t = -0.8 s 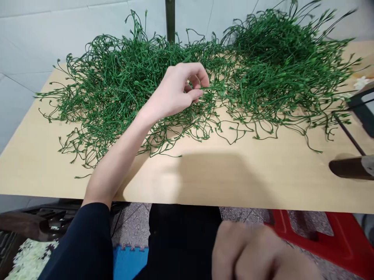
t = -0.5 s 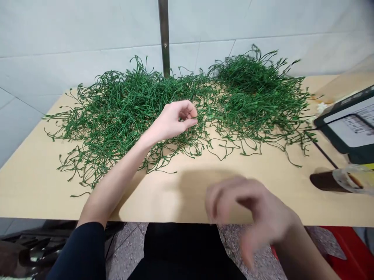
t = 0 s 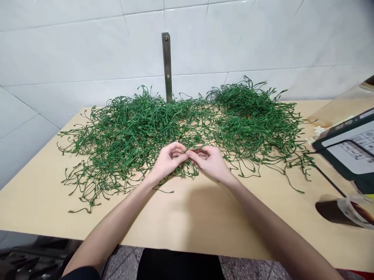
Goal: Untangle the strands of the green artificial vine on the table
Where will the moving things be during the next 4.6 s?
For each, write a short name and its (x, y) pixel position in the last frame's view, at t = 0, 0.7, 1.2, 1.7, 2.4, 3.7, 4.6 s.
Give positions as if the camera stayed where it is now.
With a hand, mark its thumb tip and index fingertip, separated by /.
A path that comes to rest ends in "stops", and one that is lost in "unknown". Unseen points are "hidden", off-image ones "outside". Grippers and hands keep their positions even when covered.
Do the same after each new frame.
tangled green artificial vine sprig: (188, 156) (186, 161) (185, 161) (187, 164) (187, 166) (184, 166) (184, 162)
left hand: (192, 155)/(185, 152) (188, 157)/(184, 164) (186, 156)/(182, 163) (189, 161)/(184, 166) (188, 163)/(182, 166) (187, 162)/(179, 165) (183, 153)/(181, 158)
right hand: (186, 153)/(188, 154) (188, 159)/(187, 163) (187, 161)/(185, 159) (190, 161)/(185, 164) (188, 164)/(186, 171) (190, 165)/(183, 169) (195, 154)/(187, 161)

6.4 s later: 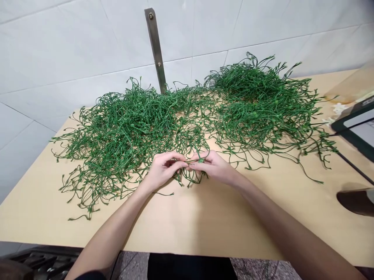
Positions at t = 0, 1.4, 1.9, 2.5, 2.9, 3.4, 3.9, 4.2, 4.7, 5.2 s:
tangled green artificial vine sprig: (188, 163) (183, 156) (183, 156) (182, 153) (182, 158) (183, 162) (183, 164) (186, 167) (189, 168) (185, 166)
left hand: (187, 162)/(186, 164) (177, 152)/(176, 146) (181, 152)/(175, 150) (180, 152)/(177, 150) (186, 158)/(180, 156) (183, 156)/(176, 158) (186, 158)/(176, 163) (189, 163)/(181, 167) (189, 166)/(185, 169) (187, 159)/(180, 164)
right hand: (188, 166)/(190, 171) (190, 157)/(186, 150) (188, 154)/(185, 151) (197, 146)/(188, 142) (181, 163)/(181, 155) (185, 165)/(186, 165) (180, 169)/(180, 165) (188, 169)/(190, 174) (192, 170)/(195, 179) (189, 169)/(182, 177)

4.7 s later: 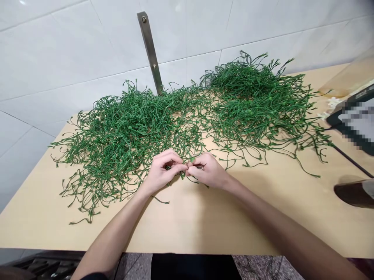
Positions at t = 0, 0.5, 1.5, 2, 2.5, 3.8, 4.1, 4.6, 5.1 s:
tangled green artificial vine sprig: (187, 168) (183, 166) (185, 168) (185, 169) (185, 168) (173, 153) (175, 154) (181, 155) (181, 154)
left hand: (187, 165)/(183, 169) (185, 159)/(179, 164) (188, 164)/(180, 166) (187, 163)/(179, 164) (187, 162)/(179, 164) (163, 142)/(159, 145) (163, 142)/(152, 138) (184, 157)/(181, 154) (181, 154)/(180, 150)
right hand: (190, 170)/(194, 179) (187, 169)/(180, 177) (185, 168)/(181, 176) (185, 168)/(187, 173) (188, 168)/(190, 173) (189, 152)/(188, 154) (186, 154)/(185, 156) (184, 155)/(187, 153) (190, 147)/(189, 156)

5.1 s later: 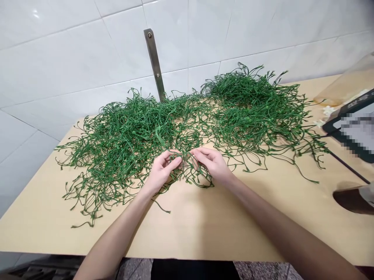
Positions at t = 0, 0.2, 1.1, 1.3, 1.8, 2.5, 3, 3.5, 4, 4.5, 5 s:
left hand: (183, 158)/(182, 155) (186, 162)/(185, 160) (183, 156)/(181, 160) (183, 156)/(183, 160) (184, 157)/(183, 161) (186, 160)/(187, 161) (184, 158)/(183, 162) (188, 161)/(186, 165) (187, 163)/(187, 164) (187, 161)/(185, 165) (179, 154)/(179, 157)
right hand: (192, 151)/(190, 160) (187, 159)/(191, 168) (188, 163)/(187, 164) (184, 164)/(187, 167) (190, 157)/(191, 157) (193, 151)/(195, 157) (188, 160)/(187, 159) (193, 159)/(187, 160) (193, 161)/(184, 163) (193, 162)/(185, 167) (198, 154)/(190, 153)

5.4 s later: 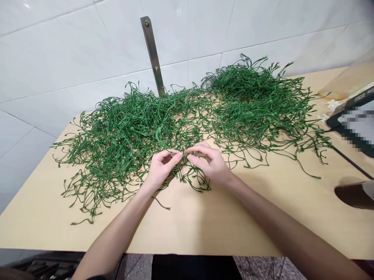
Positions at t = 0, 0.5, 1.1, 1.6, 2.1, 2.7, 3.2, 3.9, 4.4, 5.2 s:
tangled green artificial vine sprig: (184, 159) (189, 163) (186, 162) (183, 160) (184, 160) (184, 162) (184, 162) (187, 166) (185, 166) (184, 163)
left hand: (184, 155)/(182, 156) (191, 164)/(189, 164) (187, 160)/(185, 166) (184, 155)/(182, 157) (182, 154)/(180, 160) (186, 157)/(181, 163) (186, 156)/(181, 164) (189, 161)/(184, 170) (186, 157)/(183, 167) (183, 157)/(183, 156)
right hand: (190, 156)/(186, 154) (191, 164)/(190, 169) (195, 164)/(191, 169) (184, 162)/(184, 161) (187, 157)/(187, 160) (186, 163)/(185, 162) (187, 159)/(185, 161) (192, 163)/(188, 168) (194, 160)/(187, 168) (186, 160)/(189, 164)

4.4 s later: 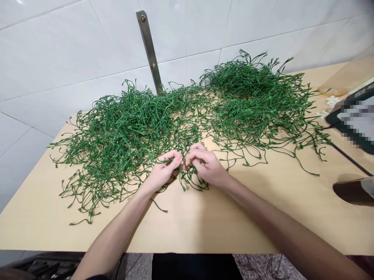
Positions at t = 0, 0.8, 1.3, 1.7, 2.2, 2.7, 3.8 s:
left hand: (185, 156)/(181, 166) (182, 156)/(182, 155) (185, 159)/(182, 158) (185, 157)/(182, 161) (184, 158)/(182, 168) (182, 154)/(181, 166) (180, 153)/(181, 151)
right hand: (193, 159)/(186, 167) (185, 159)/(187, 163) (182, 161)/(184, 163) (183, 165)/(185, 170) (187, 165)/(189, 174) (190, 167)/(190, 173) (185, 156)/(185, 161)

